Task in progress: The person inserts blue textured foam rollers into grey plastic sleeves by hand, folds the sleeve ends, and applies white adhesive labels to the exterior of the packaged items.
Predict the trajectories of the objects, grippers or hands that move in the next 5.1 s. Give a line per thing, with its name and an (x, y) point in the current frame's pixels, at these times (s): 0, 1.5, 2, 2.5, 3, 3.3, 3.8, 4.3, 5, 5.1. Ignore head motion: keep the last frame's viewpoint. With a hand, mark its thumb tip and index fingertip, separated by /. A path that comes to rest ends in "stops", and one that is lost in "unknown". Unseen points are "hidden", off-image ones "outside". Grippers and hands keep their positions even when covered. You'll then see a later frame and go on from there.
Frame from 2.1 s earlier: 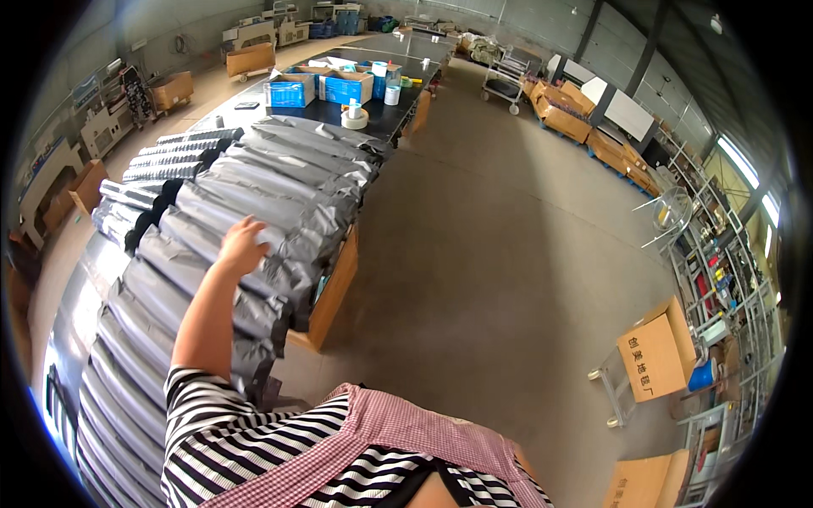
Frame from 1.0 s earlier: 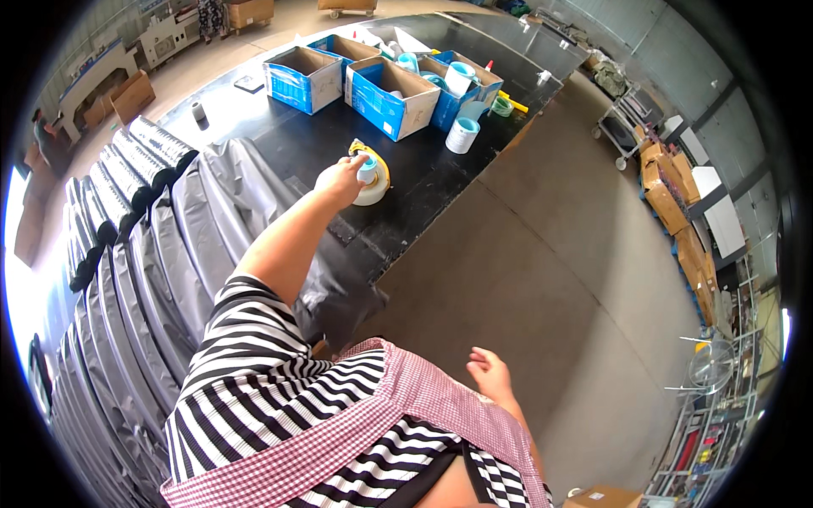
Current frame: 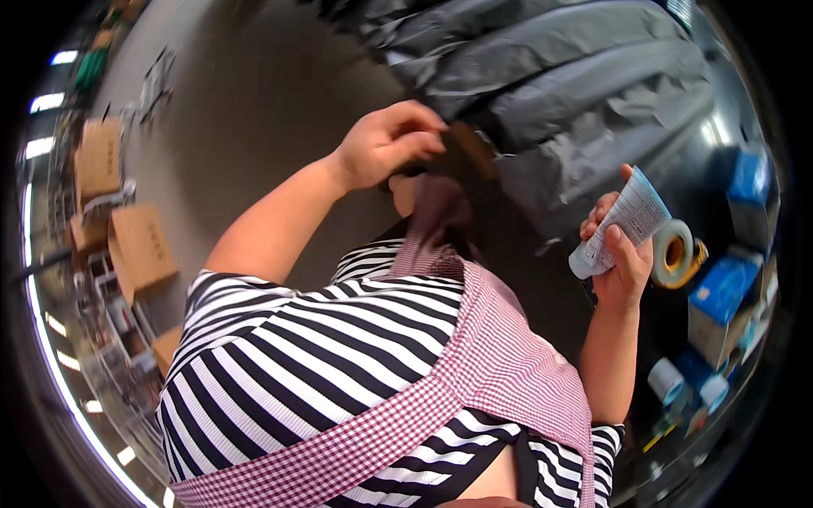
roll of white labels on blue backing: (620, 226) (379, 81) (452, 193) (426, 249) outside (252, 83) hidden hidden (712, 220) (711, 249)
white adhesive label: hidden hidden hidden hidden hidden hidden (467, 132) (513, 140) (698, 189) (746, 230)
left hand: (419, 154)/(431, 140) (492, 182)/(508, 168) (485, 152)/(495, 160) (483, 187)/(517, 169) (453, 179)/(471, 164) (437, 180)/(468, 165) (438, 161)/(468, 148) (473, 165)/(503, 150) (516, 187)/(537, 180) (528, 210)/(547, 203)
right hand: (606, 229)/(621, 173) (467, 199)/(498, 152) (563, 316)/(541, 250) (494, 234)/(586, 193) (510, 190)/(566, 154) (575, 149)/(616, 135) (458, 177)/(489, 145) (525, 160)/(536, 134) (721, 220)/(714, 216) (747, 243)/(746, 235)

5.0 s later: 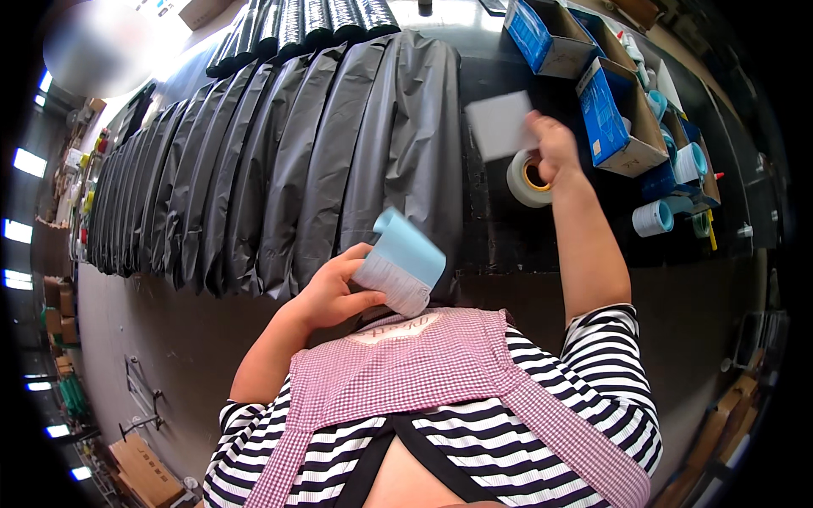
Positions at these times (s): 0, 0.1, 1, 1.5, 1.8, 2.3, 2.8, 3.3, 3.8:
roll of white labels on blue backing: (399, 269) (419, 275) (430, 269) (370, 242) (346, 247) (324, 258) (379, 238) (434, 204) (420, 228)
white adhesive label: (499, 124) (552, 88) (420, 166) (467, 138) stops
white adhesive label: hidden hidden hidden hidden hidden (322, 257) (454, 82) (422, 103) (391, 139)
left hand: (384, 303)/(391, 285) (404, 304)/(411, 286) (419, 293)/(424, 277) (350, 236)/(361, 225) (339, 264)/(342, 246) (315, 277)/(318, 260) (353, 255)/(356, 243) (423, 230)/(414, 222) (418, 256)/(410, 246)
right hand: (530, 116)/(525, 122) (559, 96)/(554, 93) (409, 192)/(403, 161) (394, 279)/(372, 255) (359, 265)/(353, 235) (338, 269)/(334, 249) (472, 91)/(445, 94) (448, 100)/(435, 104) (406, 161)/(393, 142)

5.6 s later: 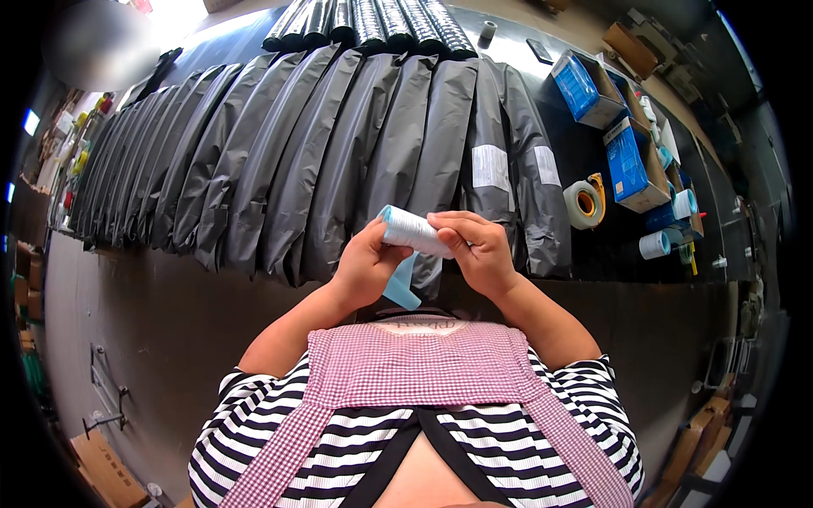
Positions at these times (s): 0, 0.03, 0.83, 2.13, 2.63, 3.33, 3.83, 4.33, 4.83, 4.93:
roll of white labels on blue backing: (414, 232) (416, 236) (454, 233) (486, 260) (443, 251) (411, 210) (388, 215) (430, 247) (444, 252) (443, 251)
white adhesive label: (417, 231) (419, 236) (505, 129) (447, 177) (448, 169) (456, 172) stops
white adhesive label: hidden hidden hidden hidden hidden (413, 210) (391, 213) (470, 95) (402, 163) (401, 162)
left hand: (407, 251)/(414, 236) (405, 252)/(412, 238) (431, 253)/(430, 242) (467, 272)/(466, 262) (419, 256)/(427, 245) (397, 231)/(404, 215) (381, 230)/(387, 220) (417, 258)/(411, 252) (433, 269)/(426, 265) (432, 269)/(422, 265)
right hand: (436, 239)/(433, 220) (437, 239)/(433, 222) (529, 115)/(523, 122) (458, 217)/(452, 191) (428, 202)/(428, 179) (421, 230)/(423, 194) (411, 227)/(404, 207) (473, 73)/(465, 89) (411, 187)/(400, 171) (407, 187)/(397, 170)

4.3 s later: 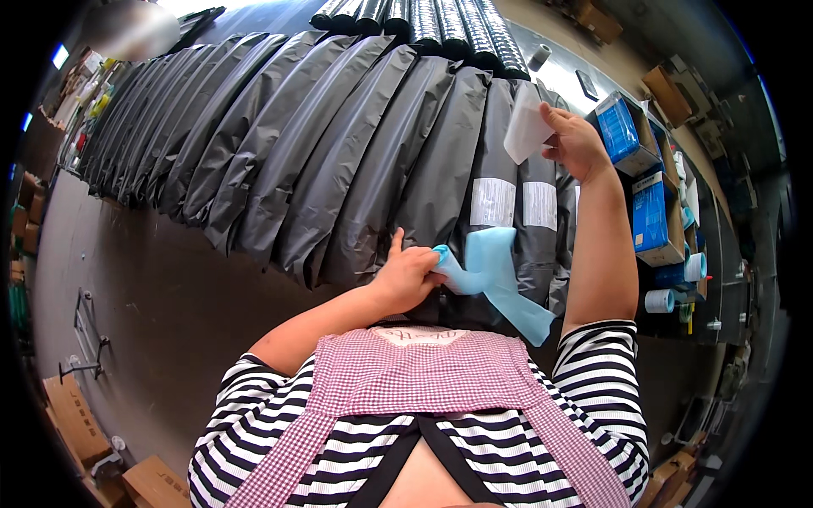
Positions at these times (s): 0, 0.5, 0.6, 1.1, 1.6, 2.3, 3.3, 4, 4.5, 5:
roll of white labels on blue backing: (456, 271) (469, 279) (468, 277) (466, 281) (464, 281) (461, 284) (404, 281) (367, 236) (423, 241) (384, 228)
white adhesive label: (527, 124) (441, 176) (441, 175) (435, 178) (443, 172) (443, 163) (446, 184) (446, 184) (477, 170) (484, 169)
left hand: (440, 279)/(436, 271) (454, 293)/(448, 288) (454, 293)/(444, 287) (453, 290)/(440, 288) (457, 296)/(445, 290) (451, 299)/(446, 287) (373, 237)/(394, 250) (344, 234)/(356, 228) (415, 248)/(413, 235) (350, 224)/(364, 211)
right hand: (538, 104)/(524, 117) (447, 204)/(440, 185) (443, 203)/(436, 184) (436, 216)/(429, 191) (412, 194)/(422, 166) (425, 188)/(432, 159) (446, 296)/(410, 278) (446, 221)/(431, 198) (449, 203)/(446, 184) (429, 193)/(431, 167)

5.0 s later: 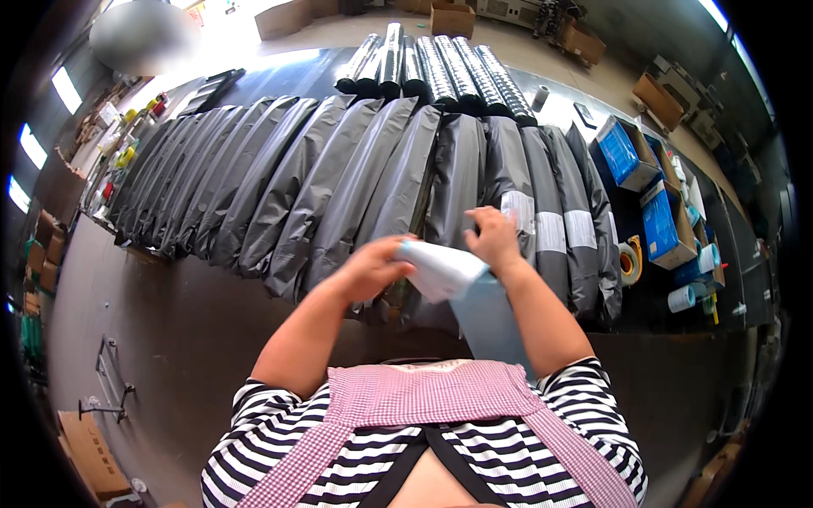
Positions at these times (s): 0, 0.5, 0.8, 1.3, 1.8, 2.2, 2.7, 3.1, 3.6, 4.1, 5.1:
roll of white labels on blue backing: (440, 269) (432, 273) (438, 269) (313, 214) (305, 235) (320, 272) (312, 283) (305, 284) (353, 296) (328, 273) (194, 238)
white adhesive label: hidden hidden hidden hidden hidden hidden (298, 281) (290, 284) (351, 281) (471, 193) (460, 206)
left hand: (410, 268)/(420, 256) (412, 268)/(410, 263) (420, 269)/(422, 264) (297, 219)/(298, 213) (285, 245)/(291, 237) (283, 240)/(321, 246) (294, 269)/(317, 268) (300, 290)/(305, 276) (342, 315)/(334, 296) (323, 282)/(321, 269) (181, 259)/(190, 245)
right hand: (468, 237)/(466, 214) (445, 262)/(442, 242) (442, 258)/(439, 241) (380, 232)/(375, 206) (361, 232)/(371, 194) (342, 332)/(350, 249) (352, 307)/(323, 281) (314, 313)/(311, 279) (378, 277)/(378, 278) (477, 223)/(477, 207) (438, 228)/(440, 204)

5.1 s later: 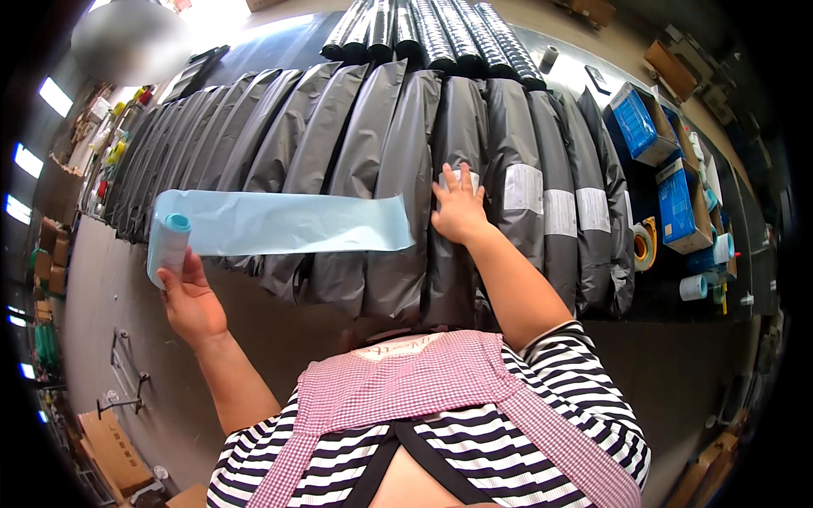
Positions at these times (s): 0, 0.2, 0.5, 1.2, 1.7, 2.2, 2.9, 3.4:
roll of white labels on blue backing: (171, 248) (242, 245) (337, 245) (348, 267) (338, 270) (328, 280) (342, 190) (323, 190)
white adhesive label: (460, 183) (449, 197) stops
white adhesive label: hidden hidden hidden (348, 266) (336, 268) (380, 167) (441, 143) (461, 112)
left hand: (161, 273)/(170, 253) (247, 264)/(244, 244) (332, 265)/(345, 254) (347, 283)/(348, 272) (339, 285)/(340, 272) (312, 296)/(313, 288) (335, 196)/(337, 194) (314, 200)/(318, 196)
right hand: (436, 207)/(438, 179) (432, 234)/(427, 211) (375, 273)/(343, 269) (365, 286)/(353, 258) (353, 292)/(343, 265) (403, 130)/(404, 145) (460, 152)/(418, 152) (468, 121)/(462, 115)

